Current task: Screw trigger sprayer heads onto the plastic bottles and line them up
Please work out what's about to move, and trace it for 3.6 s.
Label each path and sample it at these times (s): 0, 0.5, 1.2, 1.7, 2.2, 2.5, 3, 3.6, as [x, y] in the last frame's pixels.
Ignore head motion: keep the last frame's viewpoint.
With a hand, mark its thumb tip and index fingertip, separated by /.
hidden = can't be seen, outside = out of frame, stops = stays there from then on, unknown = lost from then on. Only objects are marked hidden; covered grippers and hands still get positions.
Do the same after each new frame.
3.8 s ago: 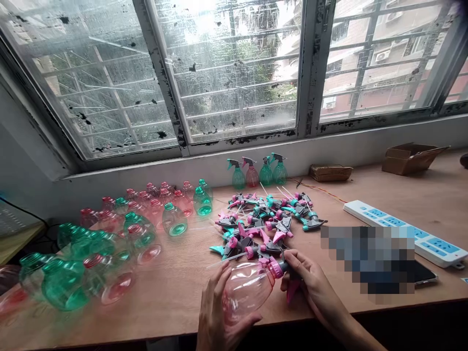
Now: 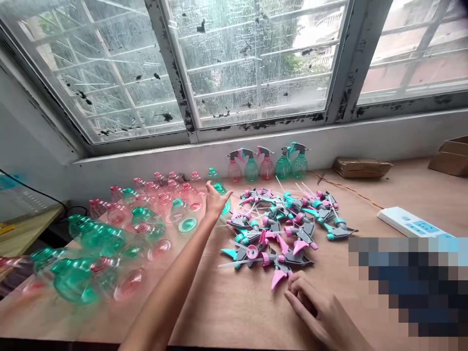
green plastic bottle: [222, 201] [208, 196] [239, 296] [239, 282] [232, 285] [231, 286] [239, 297] [247, 307]
teal and grey trigger sprayer head: hidden hidden hidden hidden [283, 204] [296, 210] [320, 254] [304, 292]
left hand: [227, 188]/[222, 181] [225, 206]/[200, 182] [243, 311]/[233, 275] [238, 304]/[225, 270] [235, 304]/[211, 269] [231, 302]/[218, 268] [234, 317]/[225, 274] [238, 332]/[235, 281]
right hand: [289, 294]/[290, 304] [290, 303]/[278, 299] [279, 212]/[272, 209] [279, 215]/[269, 210] [275, 210]/[272, 203] [297, 213]/[289, 207] [318, 256]/[309, 247] [303, 297]/[293, 286]

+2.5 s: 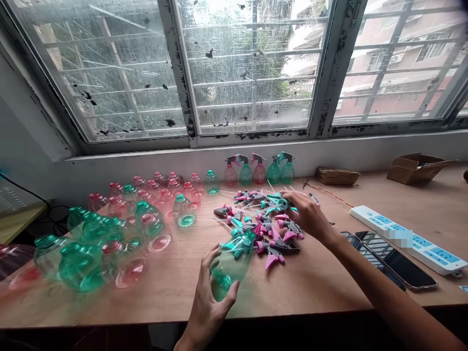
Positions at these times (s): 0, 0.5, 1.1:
green plastic bottle: [233, 263] [240, 272] [249, 277]
teal and grey trigger sprayer head: [286, 204] [305, 237] [292, 266]
left hand: [232, 278]/[221, 250] [234, 290]/[227, 255] [238, 301]/[236, 258]
right hand: [287, 206]/[280, 201] [304, 239]/[296, 232] [292, 270]/[284, 262]

